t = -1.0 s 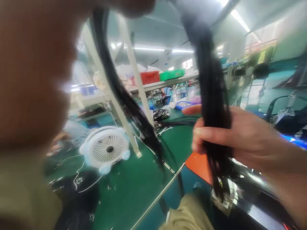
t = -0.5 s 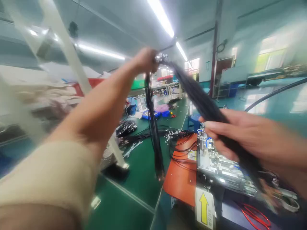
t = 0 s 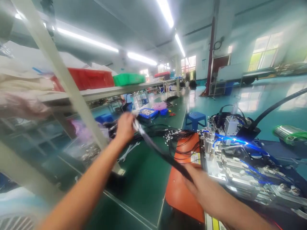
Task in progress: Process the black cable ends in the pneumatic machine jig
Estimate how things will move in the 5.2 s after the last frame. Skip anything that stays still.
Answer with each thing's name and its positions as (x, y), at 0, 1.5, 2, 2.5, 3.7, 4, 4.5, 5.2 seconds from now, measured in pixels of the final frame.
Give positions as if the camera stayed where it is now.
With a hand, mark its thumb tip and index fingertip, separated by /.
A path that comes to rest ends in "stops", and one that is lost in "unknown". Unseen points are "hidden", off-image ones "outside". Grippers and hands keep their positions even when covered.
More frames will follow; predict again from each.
bundle of black cables with metal fittings: (145, 136) (151, 144) (173, 156) (163, 155) (159, 158) stops
red-handled scissors: (265, 224) (265, 224) (265, 224) (265, 224) hidden (163, 164) (160, 166) (160, 164)
left hand: (136, 124)/(139, 121) (142, 108)/(142, 109) (163, 145)/(162, 148) (165, 162)/(163, 161) (160, 161)/(161, 157) (160, 161)/(160, 156) (159, 160)/(159, 155) (160, 158)/(161, 155)

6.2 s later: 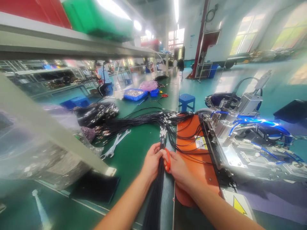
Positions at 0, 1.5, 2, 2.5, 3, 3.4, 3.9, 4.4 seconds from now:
right hand: (163, 150)/(166, 161) (167, 150)/(168, 157) (168, 150)/(167, 159) (167, 147)/(166, 156) (165, 149)/(167, 160) (170, 148)/(170, 156) (169, 148)/(171, 156) (168, 145)/(168, 154)

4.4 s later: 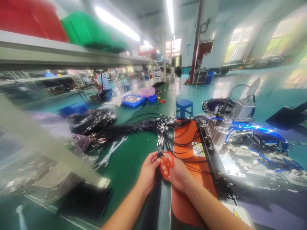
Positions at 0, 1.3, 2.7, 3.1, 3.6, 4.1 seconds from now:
red-handled scissors: (166, 164) (167, 166) (186, 180) (176, 167) (170, 163) (169, 162)
left hand: (163, 160)/(161, 153) (163, 161)/(161, 154) (164, 156)/(163, 155) (159, 151)/(160, 155) stops
right hand: (164, 153)/(164, 162) (165, 155)/(166, 163) (189, 179)/(190, 181) (172, 159)/(172, 169) (167, 155)/(166, 164) (167, 154)/(167, 163)

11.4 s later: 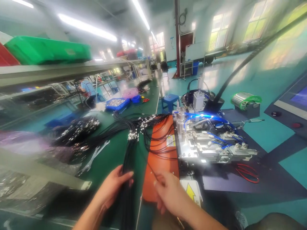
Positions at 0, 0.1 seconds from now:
right hand: (154, 182)/(152, 177) (158, 186)/(156, 178)

